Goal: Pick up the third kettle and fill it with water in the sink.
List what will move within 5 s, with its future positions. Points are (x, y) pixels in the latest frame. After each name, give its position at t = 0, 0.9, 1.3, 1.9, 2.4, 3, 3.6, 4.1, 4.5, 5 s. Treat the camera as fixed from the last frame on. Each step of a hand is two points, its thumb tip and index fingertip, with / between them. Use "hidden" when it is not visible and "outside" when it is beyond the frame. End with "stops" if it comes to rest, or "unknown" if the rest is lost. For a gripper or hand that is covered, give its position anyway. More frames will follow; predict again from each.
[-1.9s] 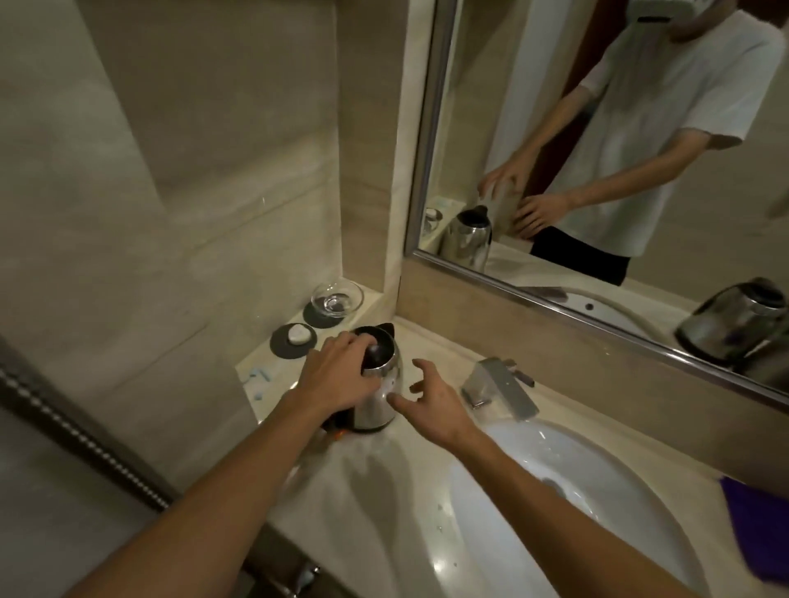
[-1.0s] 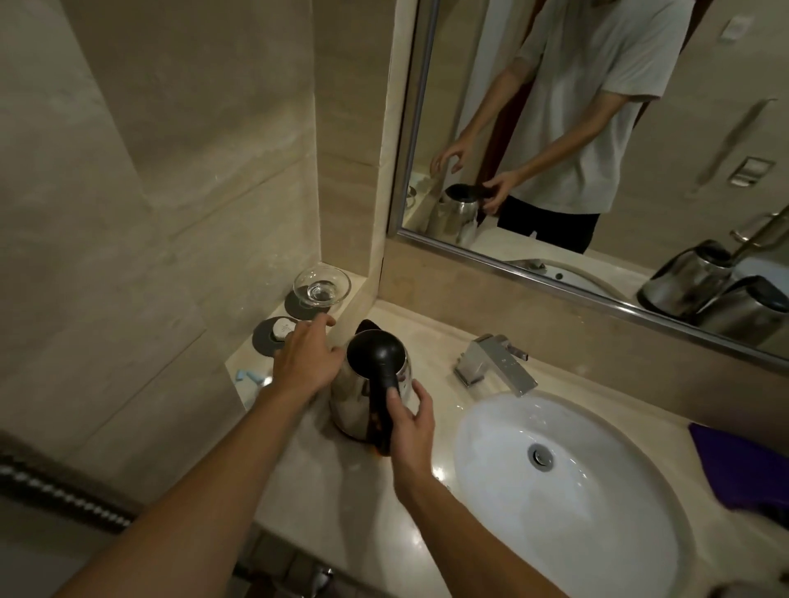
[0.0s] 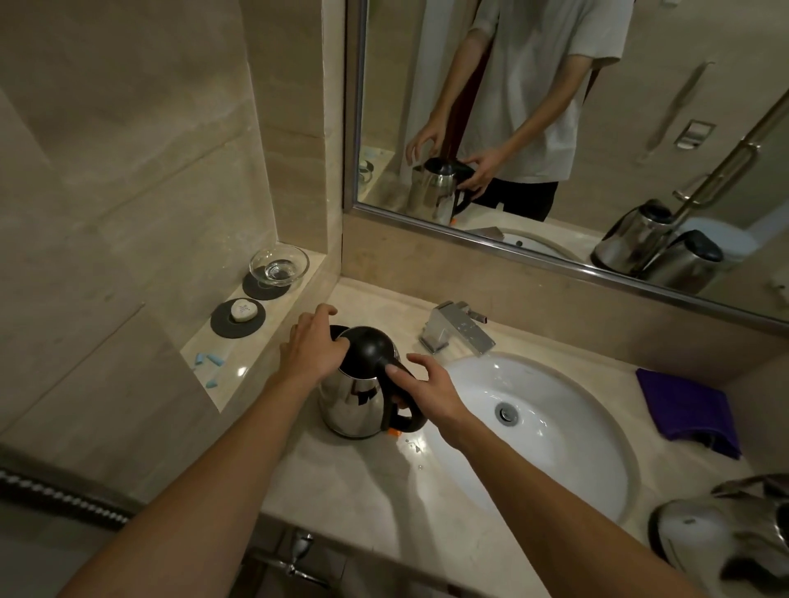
steel electric kettle with black lid and handle: (361, 387) (503, 412) (541, 398) (514, 396) (491, 394) stops
left hand: (343, 339)/(335, 310) (522, 368)/(512, 367) (581, 380)/(569, 365) (546, 379)/(544, 370) (510, 307)/(504, 291) (492, 322)/(483, 294) (493, 321)/(480, 297) (495, 318)/(480, 296) (497, 313)/(482, 295) (458, 306)/(452, 303)
right hand: (383, 367)/(400, 354) (519, 413)/(559, 369) (534, 425)/(552, 388) (525, 418)/(522, 373) (525, 409)/(519, 363) (524, 400)/(516, 354) stops

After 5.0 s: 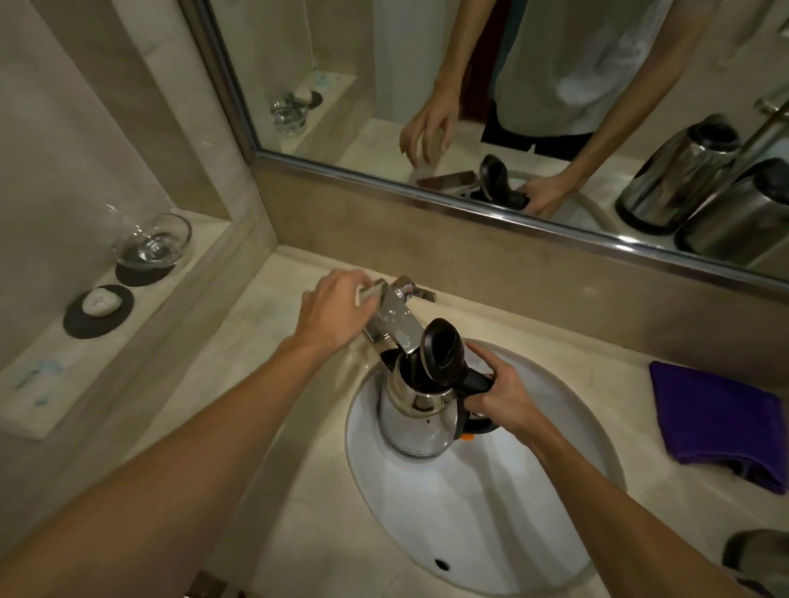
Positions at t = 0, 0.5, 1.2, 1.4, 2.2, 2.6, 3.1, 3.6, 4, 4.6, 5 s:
left hand: (374, 291)/(372, 285) (350, 378)/(345, 361) (374, 428)/(362, 375) (372, 434)/(359, 383) (380, 433)/(365, 383) (372, 436)/(360, 384) (361, 436)/(345, 386) (368, 436)/(351, 385) (383, 426)/(360, 372) (387, 430)/(366, 383) (391, 423)/(368, 376)
right hand: (467, 410)/(466, 343) (460, 416)/(468, 352) (462, 429)/(474, 366) (467, 422)/(470, 359) (466, 415)/(462, 350) (468, 412)/(462, 341) (463, 419)/(462, 343) (449, 415)/(462, 350) (445, 411)/(455, 348) (449, 414)/(457, 364) (453, 415)/(464, 355)

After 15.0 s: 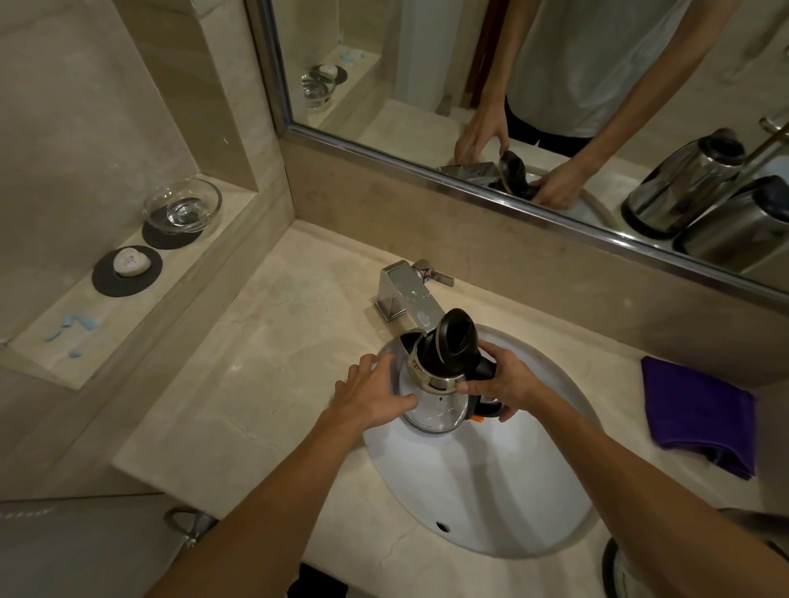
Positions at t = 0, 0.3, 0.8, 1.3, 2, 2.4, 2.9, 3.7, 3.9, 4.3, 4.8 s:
left hand: (413, 397)/(392, 352) (413, 397)/(390, 353) (412, 401)/(390, 357) (408, 405)/(386, 359) (407, 407)/(387, 361) (408, 410)/(387, 364) (405, 409)/(386, 363) (401, 408)/(382, 361) stops

